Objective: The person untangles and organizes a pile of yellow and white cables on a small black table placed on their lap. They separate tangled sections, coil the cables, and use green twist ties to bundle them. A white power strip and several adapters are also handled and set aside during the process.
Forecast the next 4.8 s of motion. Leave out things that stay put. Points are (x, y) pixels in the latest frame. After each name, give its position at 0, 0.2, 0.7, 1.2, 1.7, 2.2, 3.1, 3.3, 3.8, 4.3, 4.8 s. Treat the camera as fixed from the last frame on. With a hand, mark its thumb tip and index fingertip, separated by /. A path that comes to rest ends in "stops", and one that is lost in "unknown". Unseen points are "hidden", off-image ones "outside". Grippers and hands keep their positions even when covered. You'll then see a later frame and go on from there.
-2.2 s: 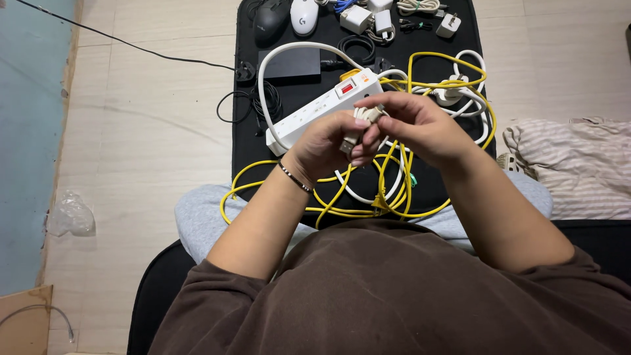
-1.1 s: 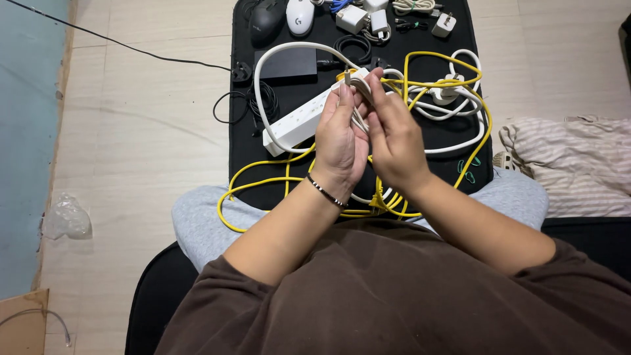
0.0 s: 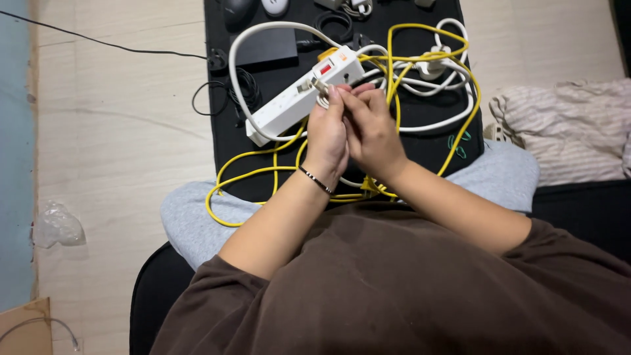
coiled white USB cable: (325, 97) (332, 105) (363, 122) (375, 117) (356, 118) (337, 106) (349, 109) (339, 103) (361, 102) (352, 109) (349, 107)
green rubber band: (453, 142) (453, 142) (452, 136) (419, 119) (385, 115) (363, 102) (353, 116) (361, 124) (363, 103) (364, 112) (364, 125)
left hand: (331, 88)/(350, 90) (335, 99)/(349, 104) (370, 110)/(375, 121) (385, 113)/(388, 120) (374, 121)/(364, 129) (359, 108)/(360, 112) (319, 79)/(337, 95) (304, 71)/(327, 73) (334, 83)/(356, 83) (361, 114)/(360, 105) (334, 104)/(336, 93)
right hand: (344, 122)/(340, 92) (361, 144)/(352, 114) (443, 146)/(450, 132) (415, 125)/(410, 122) (392, 110)/(389, 113) (354, 112)/(353, 93) (348, 140)/(344, 98) (356, 161)/(344, 95) (357, 116)/(358, 94) (361, 124)/(367, 107) (366, 138)/(365, 109)

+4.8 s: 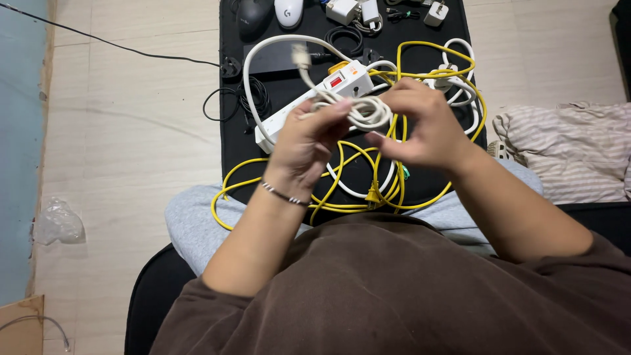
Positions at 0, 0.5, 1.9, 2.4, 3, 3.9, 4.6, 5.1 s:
coiled white USB cable: (357, 110) (358, 99) (348, 101) (362, 131) (352, 139) (363, 123) (359, 136) (407, 21)
green rubber band: (373, 128) (374, 143) (381, 107) (373, 111) (383, 131) (363, 122) (367, 136) hidden
left hand: (342, 107)/(345, 97) (351, 98)/(345, 94) (346, 107)/(341, 99) (357, 133)/(361, 123) (328, 107)/(347, 120) (352, 117)/(353, 116) (354, 130)/(356, 127) (344, 115)/(343, 96)
right hand: (372, 142)/(372, 113) (374, 162)/(362, 163) (389, 102)/(373, 80) (393, 77)/(376, 77) (403, 155)/(376, 107) (365, 128)/(374, 120) (367, 146)/(366, 133) (421, 32)/(424, 19)

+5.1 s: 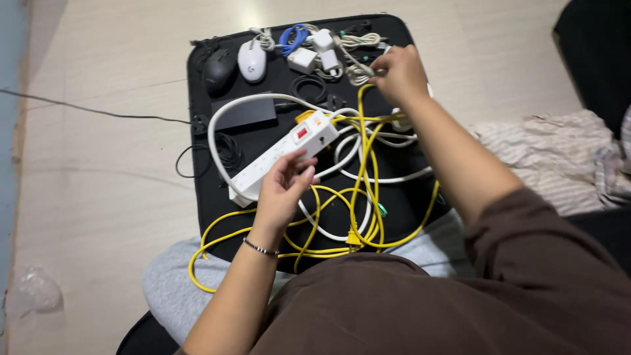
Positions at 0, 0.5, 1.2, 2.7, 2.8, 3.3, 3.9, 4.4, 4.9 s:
small white plug adapter: (391, 51) (385, 41) (223, 25) (137, 84) (138, 88) (150, 102) (157, 112) (162, 114) (173, 108)
black plug with thin cord: (199, 124) (199, 124) (190, 119) (160, 113) (161, 114) (156, 115) (173, 121) (170, 117) (175, 112)
left hand: (309, 172)/(306, 152) (202, 175)/(213, 170) (202, 127)/(176, 103) (161, 114)/(146, 93) (165, 114)/(151, 93) (158, 116)/(150, 97) (160, 111)/(160, 106) (167, 119)/(181, 115) (171, 113)/(183, 112)
right hand: (373, 81)/(373, 70) (392, 62)/(399, 57) (253, 48)/(249, 27) (171, 78)/(165, 74) (169, 85)/(166, 80) (173, 99)/(171, 94) (175, 111)/(176, 104) (177, 104)/(178, 106) (185, 95)/(187, 95)

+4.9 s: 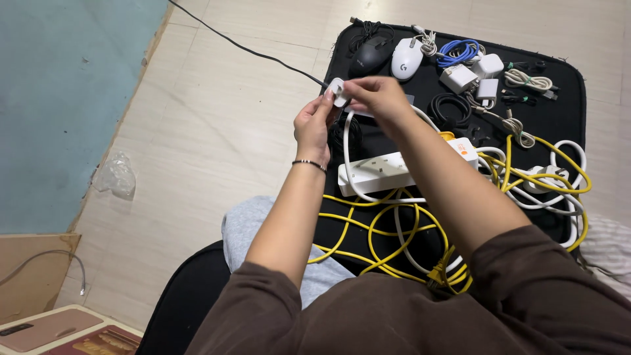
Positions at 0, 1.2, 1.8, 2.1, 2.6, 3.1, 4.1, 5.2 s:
small white plug adapter: (338, 92) (325, 88) (356, 125) stops
black plug with thin cord: (328, 92) hidden (343, 125) stops
white power strip with cord: (406, 167) (406, 167) (406, 167) (407, 171) (415, 171) (429, 178) (614, 153) (587, 175)
yellow extension cord: (426, 234) (426, 234) (426, 234) (426, 234) (426, 234) (426, 234) (426, 234) (436, 223)
left hand: (328, 93)/(334, 94) (317, 85)/(308, 94) (382, 173)/(355, 145) (383, 202)/(344, 148) (382, 205)/(368, 167) (389, 199)/(385, 167) (365, 142)/(367, 133) (413, 154)/(409, 145)
right hand: (350, 81)/(347, 80) (438, 125)/(442, 107) (498, 218)/(506, 202) (456, 235)/(511, 210) (491, 228)/(498, 208) (469, 198)/(483, 140) (587, 153)/(567, 131) (480, 189)/(481, 181)

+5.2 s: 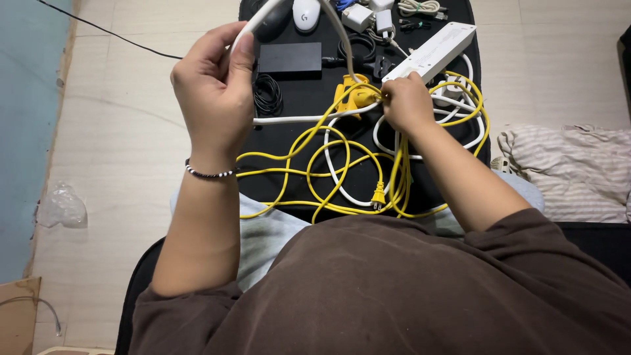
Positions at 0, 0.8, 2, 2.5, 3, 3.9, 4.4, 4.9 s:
white power strip with cord: (430, 54) (430, 54) (430, 54) (434, 53) (454, 48) hidden hidden hidden
yellow extension cord: (370, 153) (366, 151) (377, 159) (360, 160) (360, 160) (361, 153) (359, 148) (355, 148)
left hand: (249, 37)/(251, 35) (251, 41)/(250, 38) outside unknown
right hand: (385, 102)/(383, 94) (367, 101)/(375, 97) (391, 125)/(394, 122) (407, 90)/(404, 51) (405, 44)/(407, 45) (425, 36)/(437, 31) (437, 29)/(453, 27) (416, 43)/(434, 43)

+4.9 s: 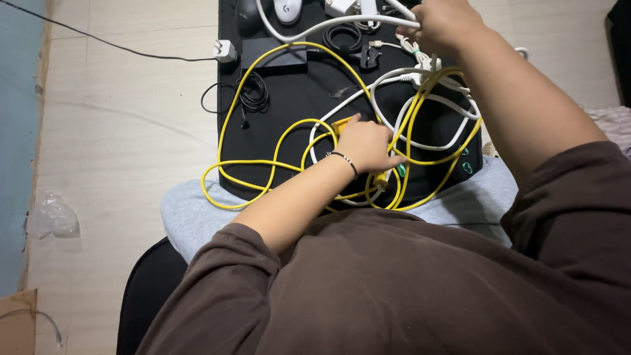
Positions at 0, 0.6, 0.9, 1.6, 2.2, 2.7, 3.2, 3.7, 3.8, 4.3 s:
white power strip with cord: hidden hidden hidden hidden hidden (459, 66) (463, 75) stops
yellow extension cord: (345, 143) (310, 130) (282, 127) (327, 145) (323, 140) (251, 119) (189, 131) (196, 126) (209, 120) (264, 132)
left hand: (399, 162)/(385, 141) (268, 25)/(290, 53) outside/(184, 34) (341, 159)/(341, 135) (321, 131)/(325, 128) (149, 35)/(130, 2) outside outside outside (144, 2)/(161, 5)
right hand: (399, 33)/(417, 32) (412, 33)/(424, 30) (424, 14)/(442, 9) (422, 14)/(442, 13) (429, 14)/(448, 16) (409, 52)/(429, 45) (384, 92)/(391, 66) (381, 99)/(399, 75) (313, 185)/(317, 173) (303, 209)/(298, 186)

